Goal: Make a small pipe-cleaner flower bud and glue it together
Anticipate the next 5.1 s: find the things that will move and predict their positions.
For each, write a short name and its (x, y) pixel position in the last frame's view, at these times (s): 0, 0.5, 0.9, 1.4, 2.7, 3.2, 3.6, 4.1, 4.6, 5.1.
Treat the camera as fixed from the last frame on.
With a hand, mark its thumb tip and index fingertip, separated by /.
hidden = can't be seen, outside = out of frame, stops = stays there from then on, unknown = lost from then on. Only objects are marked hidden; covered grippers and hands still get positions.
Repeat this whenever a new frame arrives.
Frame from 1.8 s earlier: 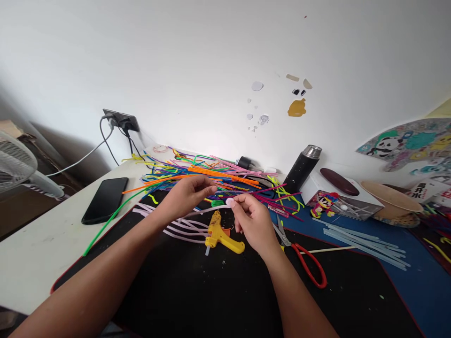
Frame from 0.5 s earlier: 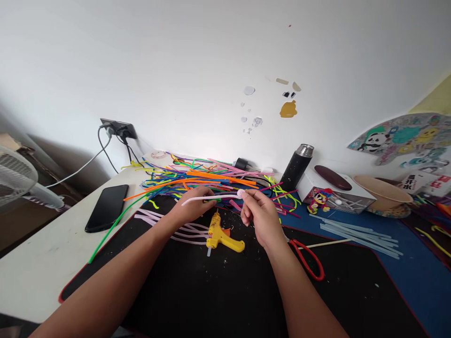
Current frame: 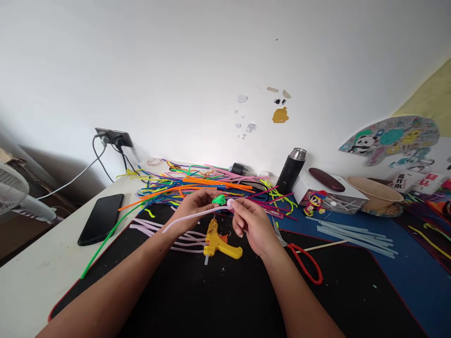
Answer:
left hand: (222, 205)/(221, 197) (226, 213)/(225, 205) (225, 211)/(226, 201) (220, 200)/(225, 197) (217, 197)/(220, 198) (214, 198)/(219, 198) (220, 207)/(220, 200) (223, 207)/(224, 205) stops

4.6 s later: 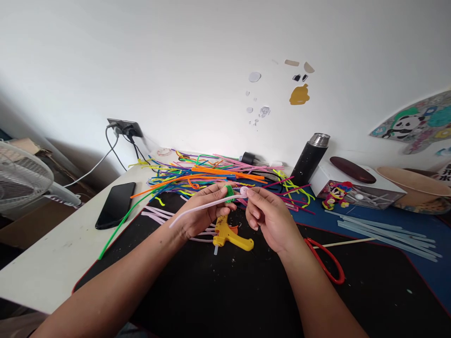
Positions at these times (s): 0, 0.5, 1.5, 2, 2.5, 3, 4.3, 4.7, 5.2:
light pink pipe cleaner with a coiled end: (209, 205) (208, 205) (208, 206) (207, 208) (204, 211) (204, 213) (204, 214) (220, 187) (212, 203)
small folded green pipe-cleaner piece: (230, 192) (230, 196) (228, 191) (227, 191) (227, 193) (229, 194) (226, 190) (183, 173) (197, 225)
left hand: (230, 191)/(234, 185) (233, 193)/(235, 190) (234, 194)/(234, 186) (235, 196)/(234, 193) (235, 192)/(234, 193) (236, 194)/(236, 197) (233, 193)/(231, 194) (189, 167)/(193, 161) (164, 262)/(226, 215)
right hand: (246, 189)/(245, 198) (245, 189)/(244, 197) (243, 190)/(241, 199) (239, 192)/(240, 201) (237, 193)/(239, 203) (237, 193)/(239, 204) (236, 193)/(237, 203) (243, 187)/(247, 199) (231, 191)/(240, 201)

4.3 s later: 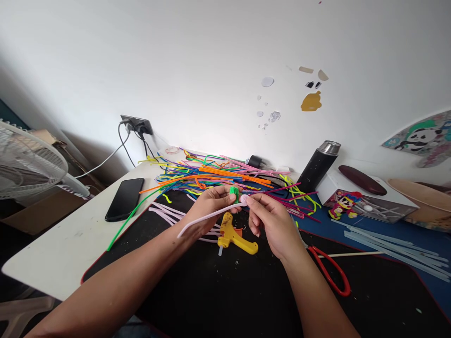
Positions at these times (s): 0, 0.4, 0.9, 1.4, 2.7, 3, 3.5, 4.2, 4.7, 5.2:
light pink pipe cleaner with a coiled end: (212, 214) (230, 189) (220, 204) hidden (216, 217) (215, 217) (217, 219) (220, 223) (224, 238) (230, 244)
small folded green pipe-cleaner piece: (235, 192) (202, 174) (214, 224) (217, 223) (229, 184) (230, 187) (235, 193) (237, 198) (238, 200) (236, 203)
left hand: (243, 196)/(239, 196) (209, 168)/(210, 162) (188, 257)/(240, 217) (181, 203)/(200, 180) (235, 188)/(231, 184) (235, 187)/(232, 187) (242, 197)/(237, 194) (244, 202)/(244, 198) (242, 206)/(246, 191) (239, 207)/(245, 204)
right hand: (246, 196)/(245, 206) (252, 190)/(255, 203) (240, 193)/(248, 204) (241, 196)/(244, 207) (243, 196)/(243, 207) (244, 196)/(245, 208) stops

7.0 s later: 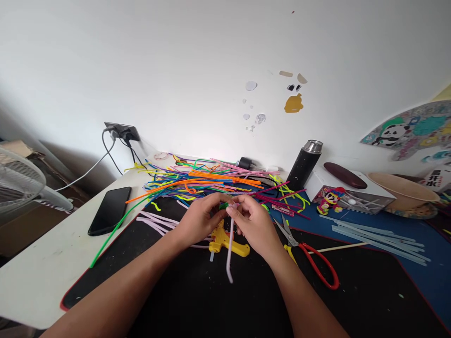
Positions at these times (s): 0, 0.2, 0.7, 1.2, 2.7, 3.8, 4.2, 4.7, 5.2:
light pink pipe cleaner with a coiled end: (230, 242) (234, 241) (247, 239) (250, 240) (240, 251) hidden hidden hidden (246, 232)
small folded green pipe-cleaner piece: (224, 205) (225, 205) (227, 203) (227, 202) (225, 202) (225, 201) (223, 199) (215, 192) (215, 193)
yellow hot glue gun: (221, 238) (221, 238) (221, 238) (221, 238) (221, 238) (219, 238) (221, 237) (242, 218) (256, 195)
left hand: (227, 209)/(234, 206) (227, 210)/(234, 201) (228, 208)/(231, 197) (228, 207)/(227, 199) (225, 206)/(226, 200) (224, 205)/(226, 200) (223, 204)/(224, 199) (218, 192)/(213, 190) (220, 195)/(214, 193)
right hand: (227, 206)/(228, 208) (229, 203)/(228, 206) (235, 197)/(232, 201) (235, 197)/(234, 202) (248, 220)/(250, 223) (226, 249)/(230, 232) (228, 250)/(229, 240) (236, 228)/(237, 232) (248, 197)/(246, 205)

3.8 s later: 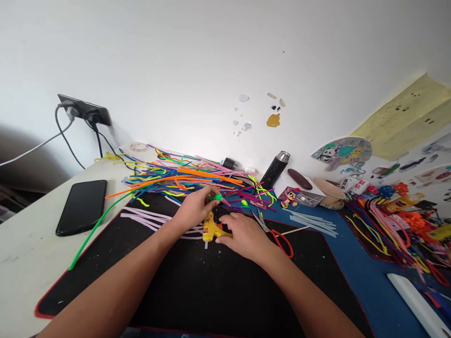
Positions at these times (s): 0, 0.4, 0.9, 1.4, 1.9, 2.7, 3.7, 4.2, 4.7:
small folded green pipe-cleaner piece: (218, 197) (216, 196) (208, 189) (207, 190) (212, 190) (217, 193) stops
yellow hot glue gun: (211, 229) (211, 229) (230, 211) (246, 193) (243, 200) (244, 203) stops
left hand: (217, 201)/(218, 196) (216, 199)/(216, 195) (212, 189)/(205, 187) (213, 192)/(205, 190) (215, 194)/(212, 188) (217, 196)/(217, 189) stops
right hand: (218, 238)/(220, 223) (218, 239)/(218, 231) (226, 220)/(226, 223) (242, 194)/(237, 200) (242, 201)/(234, 213) (239, 203)/(236, 221) (240, 202)/(238, 224) stops

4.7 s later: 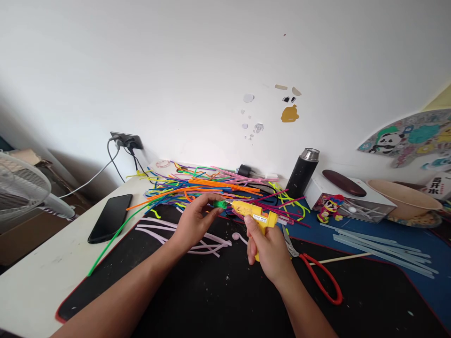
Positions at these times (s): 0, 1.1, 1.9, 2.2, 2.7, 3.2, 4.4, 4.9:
right hand: (246, 213)/(249, 242) (243, 215)/(251, 248) (245, 214)/(252, 251) (245, 214)/(252, 251) (243, 215)/(253, 256) (242, 217)/(253, 257) (242, 217)/(248, 249) (241, 217)/(245, 246)

